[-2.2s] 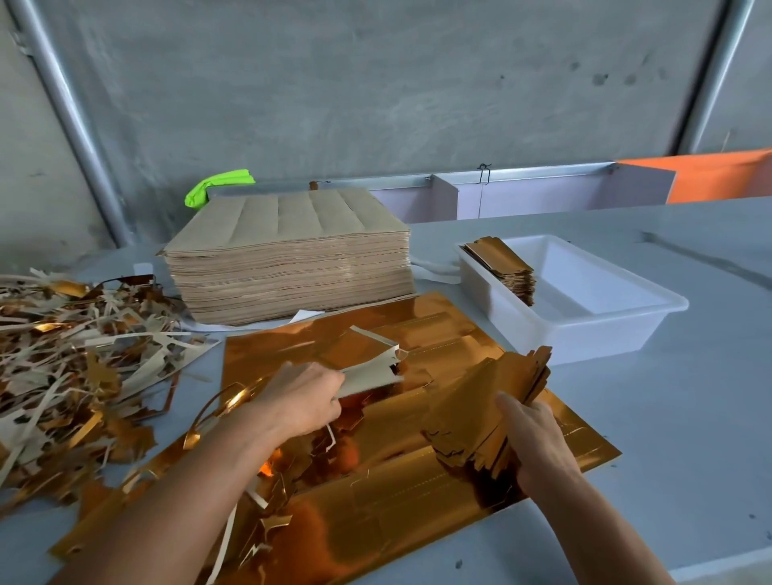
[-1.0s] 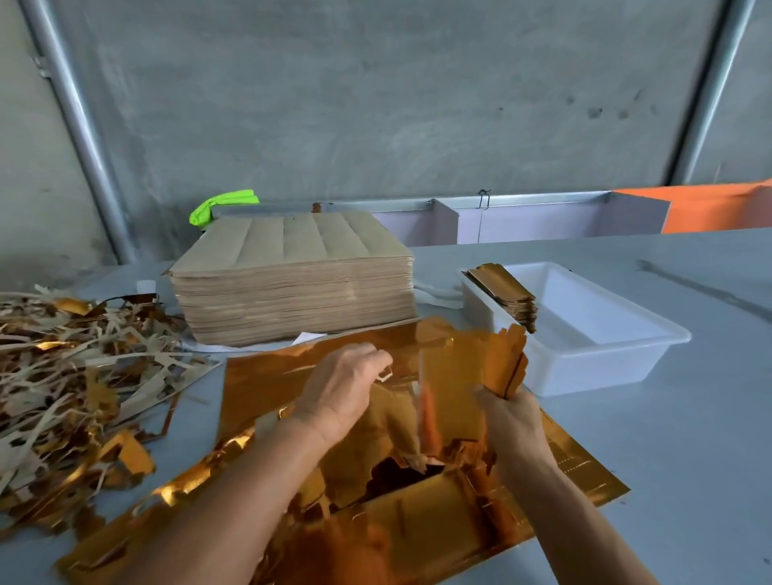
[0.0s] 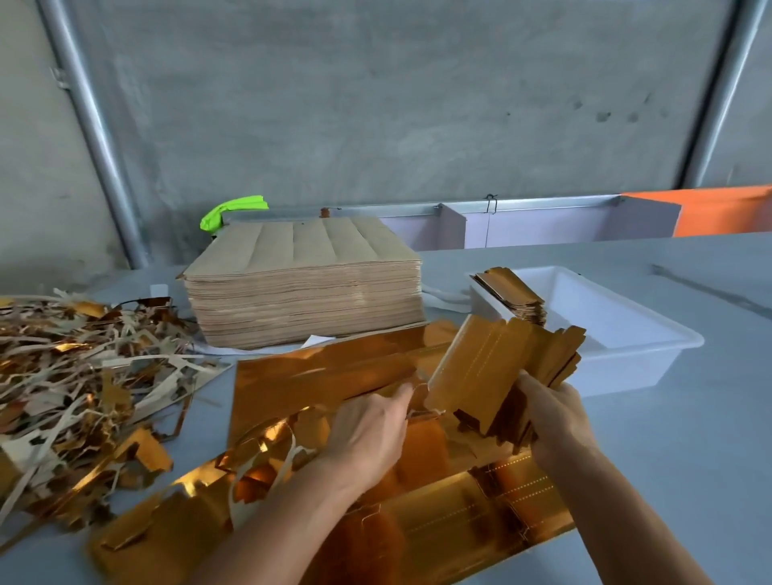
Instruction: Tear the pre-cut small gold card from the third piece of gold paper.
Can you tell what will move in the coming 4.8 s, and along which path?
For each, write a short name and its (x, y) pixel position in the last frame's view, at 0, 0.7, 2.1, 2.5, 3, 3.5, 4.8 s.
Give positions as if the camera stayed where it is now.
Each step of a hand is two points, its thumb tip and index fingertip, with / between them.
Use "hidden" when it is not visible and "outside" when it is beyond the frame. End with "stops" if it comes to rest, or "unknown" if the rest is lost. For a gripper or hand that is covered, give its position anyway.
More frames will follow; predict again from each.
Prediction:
bunch of small gold cards: (501, 372) (513, 373) (513, 358) (512, 385) (491, 379) (503, 421) (450, 458)
torn pre-cut gold paper sheet: (271, 476) (287, 472) (388, 465) (357, 452) (340, 455) (306, 498) (339, 463)
left hand: (399, 407)/(411, 377) (410, 417)/(467, 368) (433, 394)/(445, 359) (382, 342)/(381, 328) (450, 354)/(446, 352) (387, 484)/(384, 407) (383, 448)/(394, 412)
right hand: (519, 361)/(514, 369) (487, 373)/(498, 378) (477, 381)/(470, 374) (495, 395)/(503, 386) (454, 396)/(455, 387) (474, 422)/(492, 411) (413, 473)/(418, 462)

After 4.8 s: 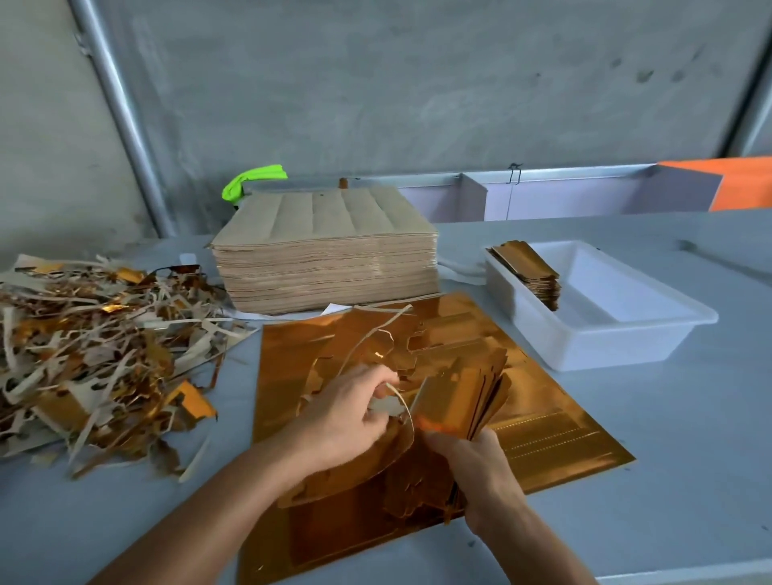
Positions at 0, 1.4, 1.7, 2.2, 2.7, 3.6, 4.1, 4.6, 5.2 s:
bunch of small gold cards: (456, 416) (422, 390) (415, 395) (412, 405) (463, 403) (448, 417) (449, 411) (462, 386) (460, 396)
torn pre-cut gold paper sheet: (356, 416) (354, 408) (349, 414) (348, 420) (333, 405) (341, 417) (358, 398) (363, 383) (351, 398)
left hand: (395, 405)/(406, 374) (339, 354)/(353, 376) (341, 355)/(352, 379) (358, 357)/(360, 384) (322, 337)/(329, 370) (348, 368)/(338, 406) (405, 424)/(384, 417) (407, 436)/(406, 426) (362, 424)/(365, 377)
right hand: (422, 428)/(427, 419) (386, 396)/(370, 391) (380, 402)/(370, 394) (396, 408)/(388, 427) (456, 395)/(462, 397) (428, 417)/(438, 411) (417, 423)/(429, 419) (440, 386)/(427, 395) (455, 382)/(444, 390)

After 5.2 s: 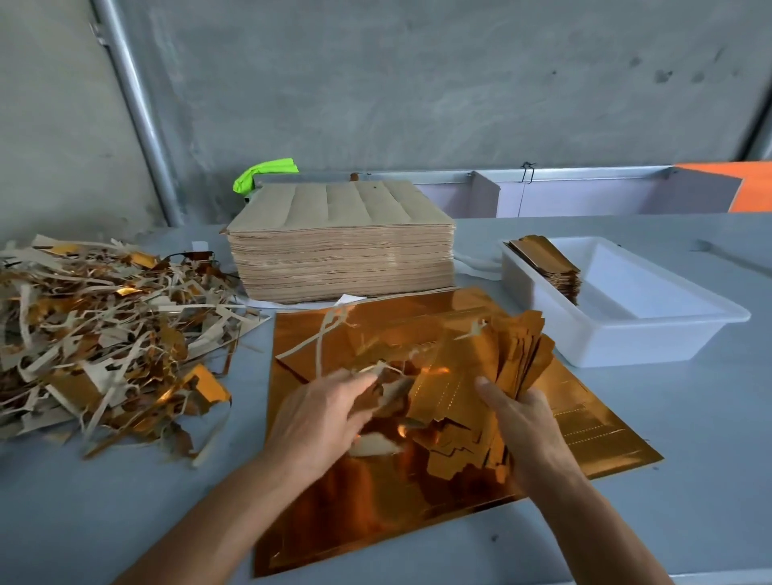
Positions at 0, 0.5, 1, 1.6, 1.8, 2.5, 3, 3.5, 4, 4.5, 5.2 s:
bunch of small gold cards: (482, 386) (549, 401) (538, 406) (551, 399) (573, 401) (541, 392) (533, 361) (487, 364) (491, 387) (549, 377) (580, 388)
torn pre-cut gold paper sheet: (368, 386) (352, 377) (387, 410) (363, 399) (364, 401) (362, 402) (377, 396) (373, 395) (391, 388) (374, 394) (359, 371)
left hand: (379, 413)/(383, 365) (290, 338)/(300, 322) (381, 409)/(388, 362) (485, 411)/(449, 383) (487, 422)/(447, 379) (461, 389)/(445, 396) (363, 281)/(379, 297) (409, 302)/(434, 314) (346, 301)/(364, 309) (367, 393)/(345, 394) (311, 319)/(306, 316)
right hand: (477, 372)/(466, 380) (545, 390)/(550, 381) (535, 396)/(535, 395) (547, 388)/(547, 398) (567, 394)/(563, 401) (533, 391)/(538, 393) (525, 363)/(519, 367) (464, 358)/(437, 382) (488, 376)/(490, 381) (547, 368)/(539, 373) (579, 377)/(562, 378)

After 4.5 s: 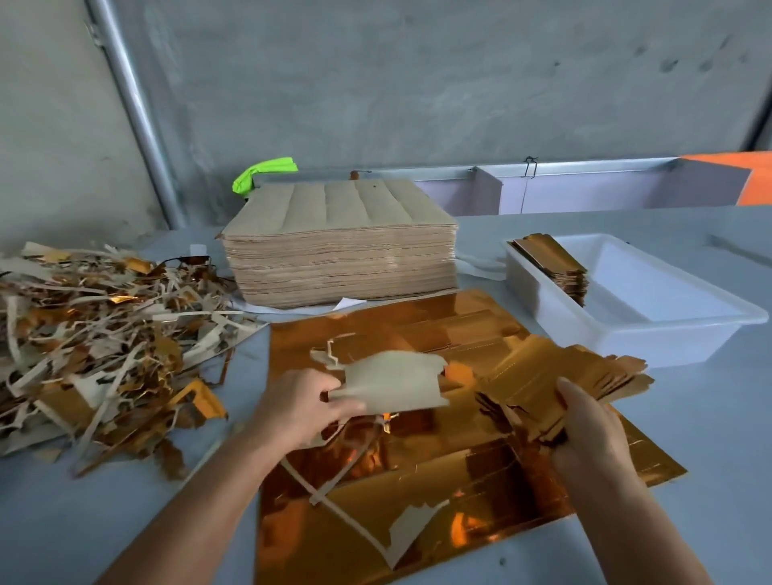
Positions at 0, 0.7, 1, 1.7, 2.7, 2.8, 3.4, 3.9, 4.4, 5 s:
bunch of small gold cards: (557, 386) (590, 397) (587, 381) (491, 352) (555, 371) (544, 370) (570, 358) (543, 366) (517, 378) (483, 346)
torn pre-cut gold paper sheet: (374, 404) (358, 382) (369, 387) (415, 414) (345, 396) (362, 410) (380, 397) (341, 371) (331, 382) (313, 387)
left hand: (367, 404)/(344, 405) (307, 328)/(301, 325) (336, 330)/(330, 322) (454, 327)/(455, 343) (288, 336)/(279, 312) (373, 364)/(347, 326) (372, 380)/(368, 389) (357, 412)/(306, 393) (425, 394)/(413, 384) (434, 416)/(449, 395)
right hand: (555, 376)/(547, 382) (589, 386)/(571, 387) (583, 374)/(572, 378) (461, 355)/(448, 358) (544, 364)/(554, 372) (533, 361)/(540, 368) (569, 351)/(566, 354) (542, 360)/(545, 359) (512, 369)/(505, 362) (453, 360)/(435, 363)

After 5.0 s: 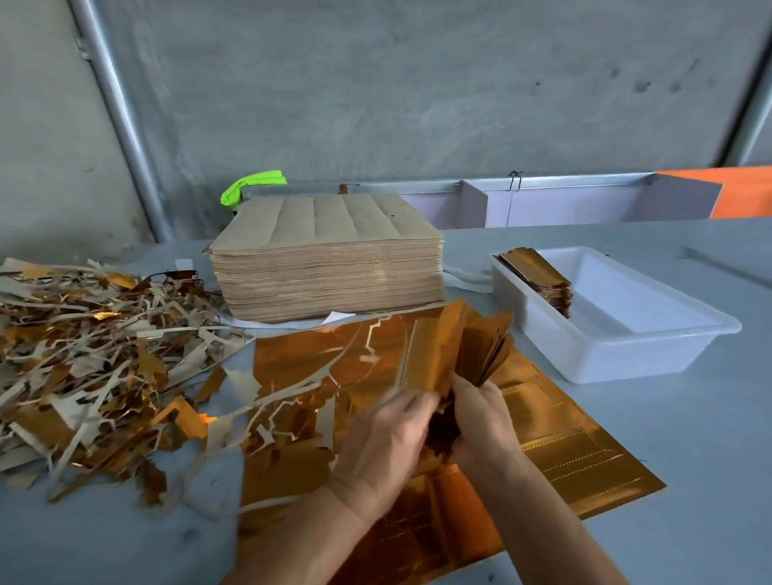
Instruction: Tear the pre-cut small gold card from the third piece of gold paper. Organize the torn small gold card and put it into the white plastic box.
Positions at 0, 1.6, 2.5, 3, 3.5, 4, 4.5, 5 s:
bunch of small gold cards: (470, 359) (497, 390) (410, 357) (403, 369) (396, 381) (389, 348) (402, 368) (396, 376)
torn pre-cut gold paper sheet: (302, 404) (287, 385) (57, 225) hidden hidden hidden hidden hidden
left hand: (423, 431)/(437, 409) (269, 425)/(257, 378) (95, 235)/(84, 242) unknown
right hand: (441, 374)/(423, 377) (495, 384)/(503, 377) (402, 349)/(398, 348) unknown

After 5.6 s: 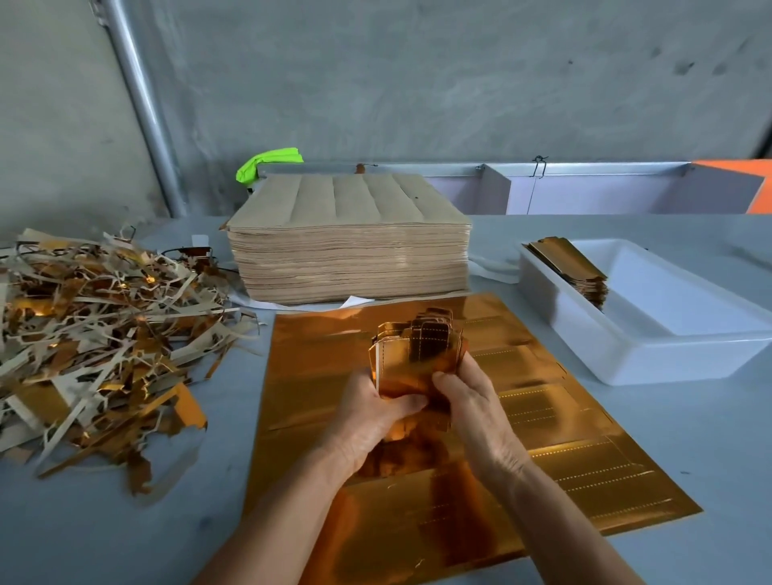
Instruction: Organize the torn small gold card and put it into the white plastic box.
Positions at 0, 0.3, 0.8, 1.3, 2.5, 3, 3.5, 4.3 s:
bunch of small gold cards: (416, 368) (411, 363) (416, 408) (410, 402) (408, 399) (389, 341) (426, 345) (579, 261)
left hand: (431, 392)/(419, 374) (420, 394)/(406, 386) (399, 395)/(421, 376) (402, 397)/(400, 376) (380, 362)/(385, 377) (359, 344)/(351, 342) (399, 353)/(399, 346) (561, 283)/(537, 263)
right hand: (437, 369)/(413, 342) (430, 371)/(406, 354) (420, 364)/(429, 339) (446, 355)/(442, 383) (446, 353)/(431, 379) (426, 348)/(422, 346) (431, 340)/(413, 334) (592, 302)/(601, 273)

